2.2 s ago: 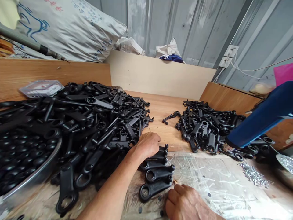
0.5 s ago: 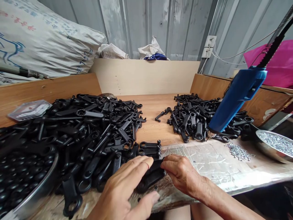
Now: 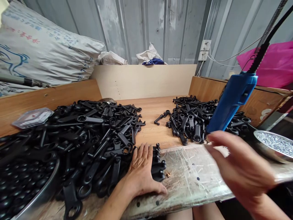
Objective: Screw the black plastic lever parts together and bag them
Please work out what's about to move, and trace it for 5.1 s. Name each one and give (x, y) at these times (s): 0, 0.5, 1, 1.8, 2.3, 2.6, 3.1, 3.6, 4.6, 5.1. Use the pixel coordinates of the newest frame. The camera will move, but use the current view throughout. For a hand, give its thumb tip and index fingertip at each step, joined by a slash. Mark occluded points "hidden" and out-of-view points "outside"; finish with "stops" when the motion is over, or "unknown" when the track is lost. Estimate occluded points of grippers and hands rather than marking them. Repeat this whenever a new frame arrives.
blue electric screwdriver: (230, 103) (231, 114) (184, 98) (185, 103) (183, 104) (183, 105) (189, 112) (197, 109) (197, 110) (195, 110)
black plastic lever: (158, 177) (159, 173) (165, 181) (166, 182) (166, 182) (166, 183) (163, 177) stops
black plastic lever: (158, 167) (160, 166) (166, 173) (168, 176) (167, 174) (166, 174) (164, 170) stops
black plastic lever: (156, 147) (156, 146) (160, 149) (161, 150) (160, 149) (160, 149) (158, 147) stops
left hand: (164, 192)/(150, 147) (166, 187)/(156, 147) (161, 172)/(159, 151) (158, 170)/(158, 151) (160, 173)/(158, 151) (163, 174)/(158, 151) (169, 182)/(162, 148) (172, 181)/(160, 149) (170, 184)/(160, 149) (170, 185)/(160, 148)
right hand: (208, 145)/(208, 136) (211, 124)/(210, 105) (160, 109)/(163, 100) (160, 112)/(160, 103) (159, 114)/(159, 105) (158, 118)/(157, 112) (153, 129)/(159, 117) (164, 123)/(168, 107) (164, 123)/(168, 109) (159, 125)/(165, 112)

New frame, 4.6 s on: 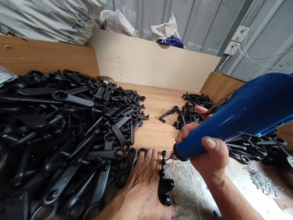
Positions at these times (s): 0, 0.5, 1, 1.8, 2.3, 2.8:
blue electric screwdriver: (236, 119) (232, 118) (219, 130) (218, 132) (218, 132) hidden
right hand: (201, 137)/(200, 110) (191, 138)/(193, 113) (183, 154)/(187, 115) (208, 153)/(194, 111) (197, 158)/(187, 115) unknown

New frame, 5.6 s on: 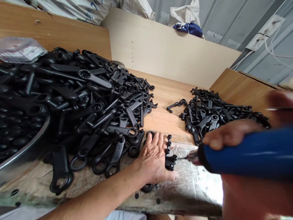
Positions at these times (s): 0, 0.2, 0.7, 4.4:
blue electric screwdriver: (254, 153) (245, 129) (244, 130) hidden
left hand: (179, 175)/(166, 139) (180, 178)/(167, 139) (181, 183)/(168, 139) unknown
right hand: (273, 157)/(249, 103) (238, 152)/(215, 107) (238, 154)/(216, 114) outside

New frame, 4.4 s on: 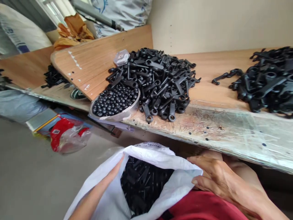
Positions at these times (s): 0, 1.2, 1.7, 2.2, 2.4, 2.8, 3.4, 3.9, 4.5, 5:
bunch of black plastic levers: hidden (275, 86) (250, 97) (230, 106) (218, 110) (230, 108) (214, 98) stops
black plastic lever: hidden hidden hidden hidden hidden (240, 92) (221, 126) (214, 138) (228, 135) (226, 125)
black plastic lever: hidden hidden hidden hidden hidden hidden (234, 112) outside (250, 141) (238, 140)
right hand: (192, 176)/(184, 168) outside outside outside outside outside/(289, 145) (239, 114)/(232, 117) outside (256, 136)/(243, 131) (244, 134)/(237, 135)

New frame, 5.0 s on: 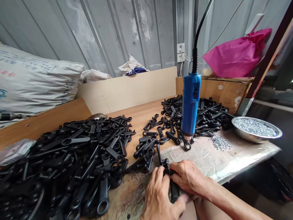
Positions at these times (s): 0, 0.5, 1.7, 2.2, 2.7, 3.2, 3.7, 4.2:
black plastic lever: (165, 171) (160, 181) hidden hidden hidden hidden hidden hidden
black plastic lever: (174, 186) (160, 163) (148, 177) (144, 169) hidden hidden hidden hidden
black plastic lever: hidden hidden hidden (185, 140) (186, 144) (225, 155) (197, 168) (195, 168)
black plastic lever: hidden hidden hidden hidden hidden hidden (172, 159) (182, 157)
left hand: (177, 195)/(170, 180) (148, 198)/(159, 185) unknown
right hand: (176, 174)/(174, 177) (169, 163)/(168, 165) (163, 189)/(162, 198) (172, 188)/(168, 189) (187, 151)/(183, 149) (235, 160)/(223, 159) (194, 182)/(198, 177) (195, 139)/(192, 141)

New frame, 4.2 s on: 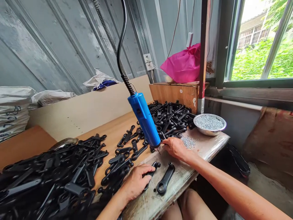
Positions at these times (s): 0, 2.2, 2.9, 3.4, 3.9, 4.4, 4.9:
black plastic lever: (166, 178) (166, 182) (163, 185) stops
black plastic lever: (150, 172) (161, 170) (159, 173) stops
black plastic lever: (163, 137) (157, 165) (150, 171) stops
black plastic lever: hidden hidden (159, 139) (166, 152) (162, 150) (148, 158) (144, 161)
left hand: (148, 177)/(157, 172) (163, 184)/(155, 165) (139, 161)/(141, 159) (149, 149)/(153, 146) (153, 154)/(151, 155) (145, 160)/(147, 162) (134, 146)/(133, 147)
right hand: (165, 146)/(164, 148) (164, 139)/(162, 142) (162, 139)/(160, 142) (169, 139)/(162, 140) (168, 141)/(162, 141) (163, 142)/(163, 144) (159, 135)/(158, 136)

